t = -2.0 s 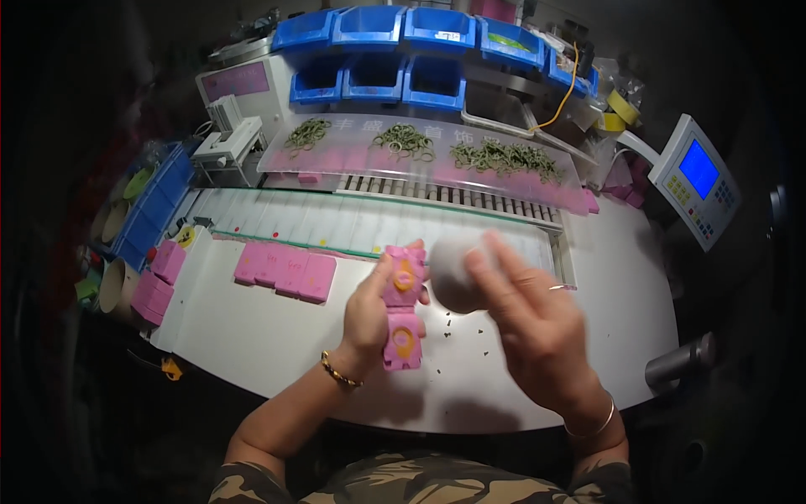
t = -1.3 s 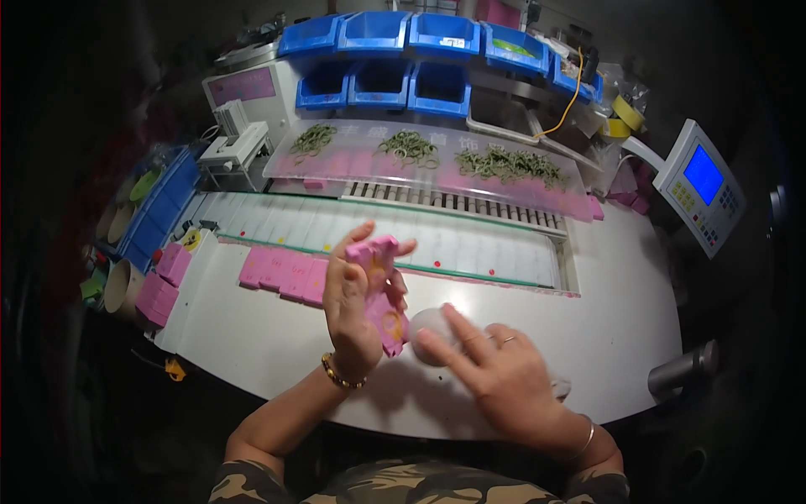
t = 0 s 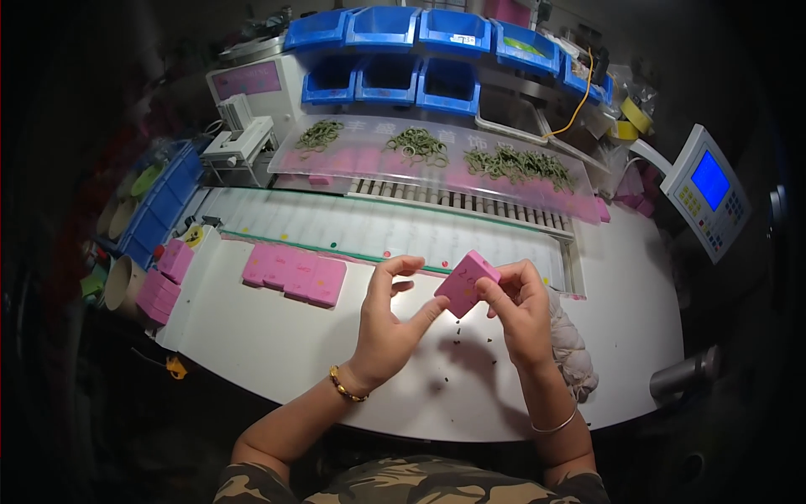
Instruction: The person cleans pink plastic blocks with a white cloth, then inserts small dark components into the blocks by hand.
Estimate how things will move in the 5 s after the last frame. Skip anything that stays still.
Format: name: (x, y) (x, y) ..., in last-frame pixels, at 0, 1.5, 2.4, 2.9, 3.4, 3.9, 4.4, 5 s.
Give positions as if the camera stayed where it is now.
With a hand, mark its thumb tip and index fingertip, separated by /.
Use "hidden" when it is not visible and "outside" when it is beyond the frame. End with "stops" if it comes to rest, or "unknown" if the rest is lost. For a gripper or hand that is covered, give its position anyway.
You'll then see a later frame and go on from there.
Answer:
pink rubber mold block: (467, 283) (262, 201) (262, 201) (262, 201) (262, 201) (262, 201) (262, 201) hidden
pink rubber mold block: (326, 282) (337, 288) (474, 304) (468, 278) (473, 308) (433, 322) (437, 325) (424, 315)
small dark green wax ring: hidden hidden hidden (485, 281) (459, 298) (433, 315) (440, 321) (469, 294)
left hand: (443, 300)/(425, 260) (340, 314)/(340, 260) (472, 338)/(483, 285) (452, 302)/(446, 257) (469, 305)/(460, 289) (429, 276)/(441, 300) (426, 283)/(434, 281) (402, 250)/(427, 283)
right hand: (480, 282)/(492, 281) (459, 350)/(468, 295) (473, 324)/(479, 283) (503, 288)/(502, 252) (489, 305)/(478, 275) (447, 323)/(483, 263) (454, 323)/(461, 284) (484, 310)/(485, 309)

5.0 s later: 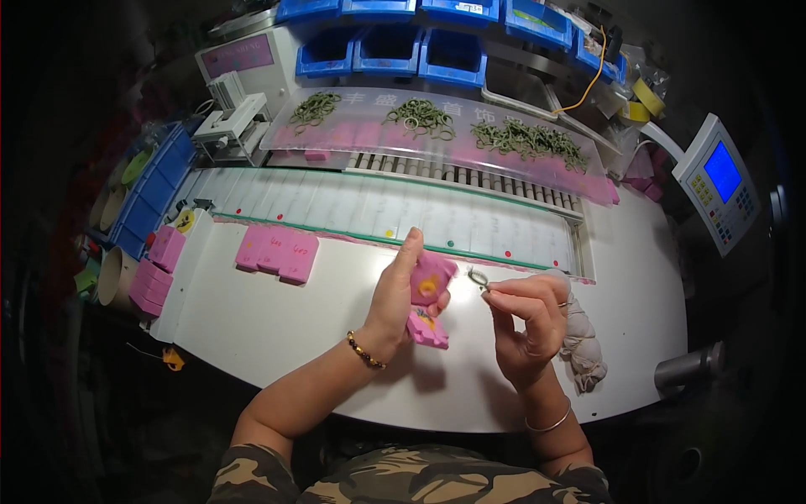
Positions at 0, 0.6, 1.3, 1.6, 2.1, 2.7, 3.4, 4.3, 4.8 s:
pink rubber mold block: (429, 300) (447, 337) (446, 345) (444, 352) (442, 346) (445, 344) (452, 339) (295, 120) (405, 285)
small dark green wax ring: (479, 278) (472, 277) (474, 295) (478, 293) (475, 285) (475, 284) (480, 290) hidden hidden
left hand: (405, 229)/(432, 265) (467, 294)/(474, 294) (466, 308)/(466, 306) (473, 309)/(473, 314) (471, 302)/(473, 309) (473, 299)/(469, 304) (470, 306)/(465, 305) (307, 93)/(303, 98) (421, 236)/(428, 241)
right hand: (494, 296)/(496, 296) (481, 310)/(480, 309) (479, 299)/(477, 288) (482, 297)/(478, 292) (505, 276)/(483, 279) (502, 279)/(484, 282) (485, 287)/(479, 285) (484, 290)/(480, 278) (460, 343)/(467, 309)

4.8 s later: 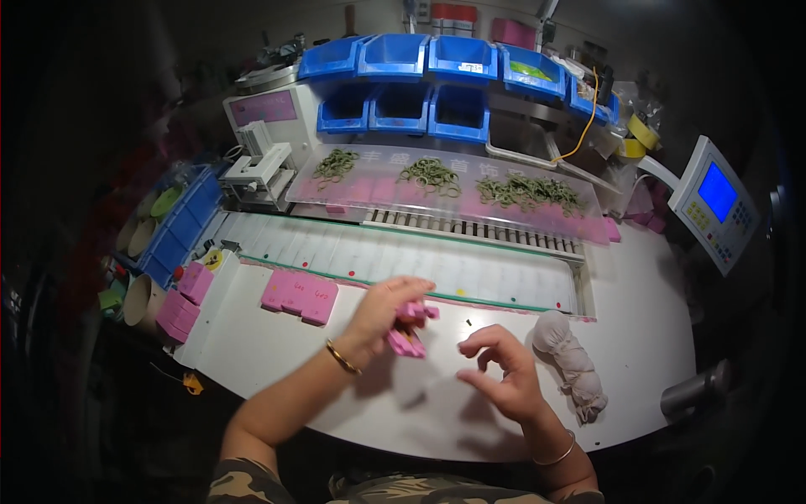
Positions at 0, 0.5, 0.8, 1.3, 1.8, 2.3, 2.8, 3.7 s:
pink rubber mold block: (411, 328) (460, 360) (465, 367) (457, 367) (453, 362) (452, 354) (458, 346) (441, 335)
left hand: (425, 284)/(432, 288) (467, 321)/(476, 325) (474, 328)/(482, 336) (467, 321)/(478, 334) (462, 311)/(475, 327) (455, 304)/(473, 322) (469, 320)/(486, 328) (428, 298)/(476, 321)
right hand: (458, 377)/(464, 348) (459, 400)/(450, 368) (461, 408)/(456, 375) (442, 418)/(443, 376) (429, 423)/(437, 372) (430, 416)/(435, 366) (444, 401)/(442, 358) (440, 379)/(441, 343)

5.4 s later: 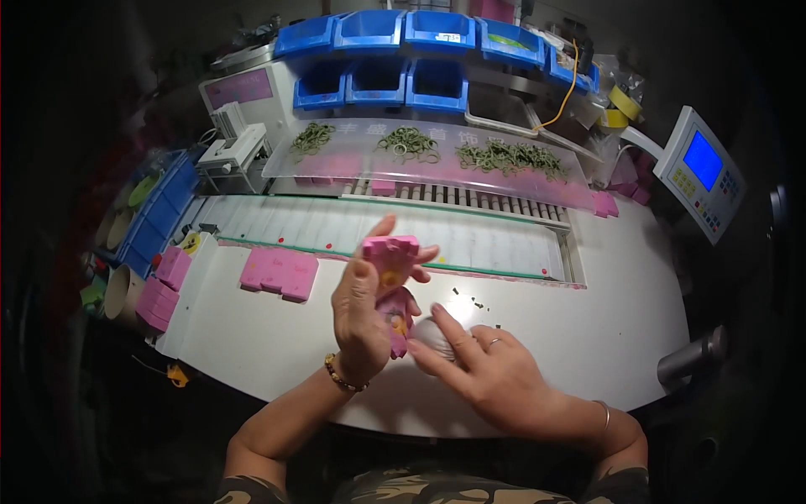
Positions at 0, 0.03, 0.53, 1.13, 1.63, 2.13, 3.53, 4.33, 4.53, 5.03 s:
pink rubber mold block: (392, 292) (388, 292) (390, 273) (458, 278) (478, 286) (477, 291) (392, 308) stops
tied white cloth bundle: (451, 345) (451, 347) (483, 330) (571, 331) stops
left hand: (353, 257)/(388, 220) (346, 258)/(380, 218) (336, 236)/(370, 204) (445, 265)/(456, 254) (465, 297)/(472, 270) (477, 320)/(466, 289) (387, 334)/(380, 297) (384, 351)/(382, 314) (384, 344)/(386, 306) (379, 347)/(378, 310)
right hand: (467, 365)/(427, 334) (470, 365)/(428, 339) (491, 348)/(463, 325) (480, 294)/(484, 261) (486, 295)/(499, 270) (481, 296)/(493, 285) (690, 217)/(697, 210) (693, 225)/(698, 223) (698, 228)/(700, 226) (697, 218)/(698, 219)

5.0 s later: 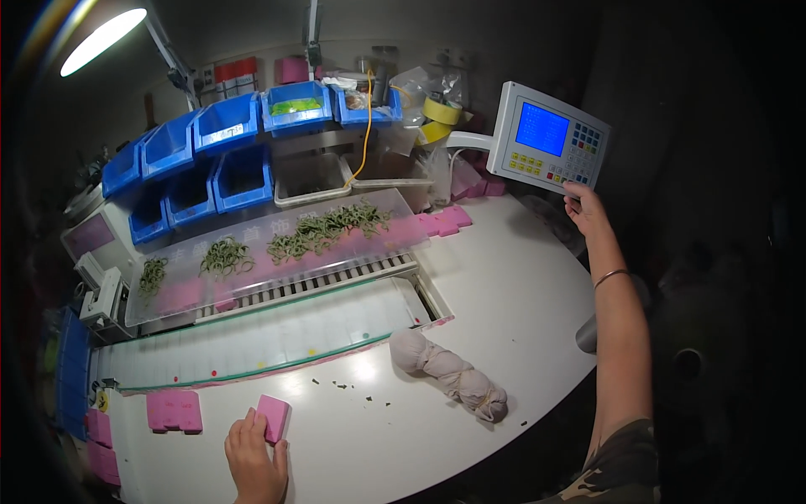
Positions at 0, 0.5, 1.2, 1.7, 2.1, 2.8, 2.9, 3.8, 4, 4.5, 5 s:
pink rubber mold block: (271, 417) (271, 417) (271, 417) (271, 417) (271, 417) (271, 417) (271, 417) (271, 417) (273, 416) (292, 411) (300, 406)
left hand: (282, 448)/(261, 420) (283, 447)/(263, 418) (286, 442)/(264, 416) (289, 442)/(265, 414) (294, 447)/(265, 414) (379, 478)/(385, 443) (379, 478)/(386, 447) (344, 466)/(344, 434) (292, 438)/(267, 407) (305, 428)/(274, 397) (311, 422)/(287, 396)
right hand: (566, 183)/(568, 183) (568, 188)/(572, 185) (575, 189)/(576, 183) (578, 191)/(583, 186) (554, 210)/(561, 200) (367, 419)/(353, 413) (366, 420)/(352, 417) (381, 423)/(378, 415) (414, 391)/(410, 382) (480, 343)/(477, 337) (518, 304)/(515, 298)

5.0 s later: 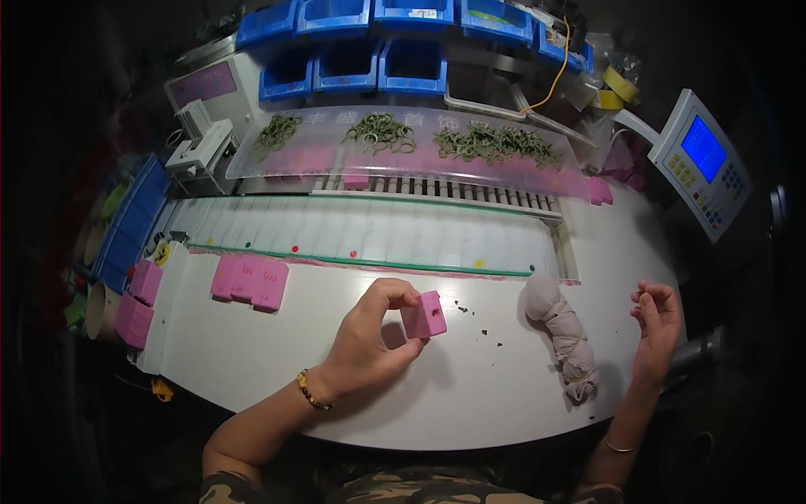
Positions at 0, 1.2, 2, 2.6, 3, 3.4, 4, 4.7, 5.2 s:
pink rubber mold block: (424, 316) (342, 209) (307, 213) (307, 213) (260, 208) (260, 218) (297, 230) (367, 288) (307, 219)
left hand: (417, 338)/(410, 300) (355, 217)/(335, 207) (422, 341)/(416, 290) (414, 332)/(406, 280) (273, 215)/(258, 194) (269, 222)/(258, 210) (300, 242)/(287, 224) (365, 309)/(355, 281) (319, 230)/(305, 213)
right hand: (644, 296)/(644, 289) (687, 231)/(692, 224) (674, 224)/(682, 215) (678, 218)/(685, 211) (688, 221)/(693, 215) (687, 219)/(693, 212) (680, 219)/(687, 211) (683, 206)/(688, 193) (634, 234)/(635, 205)

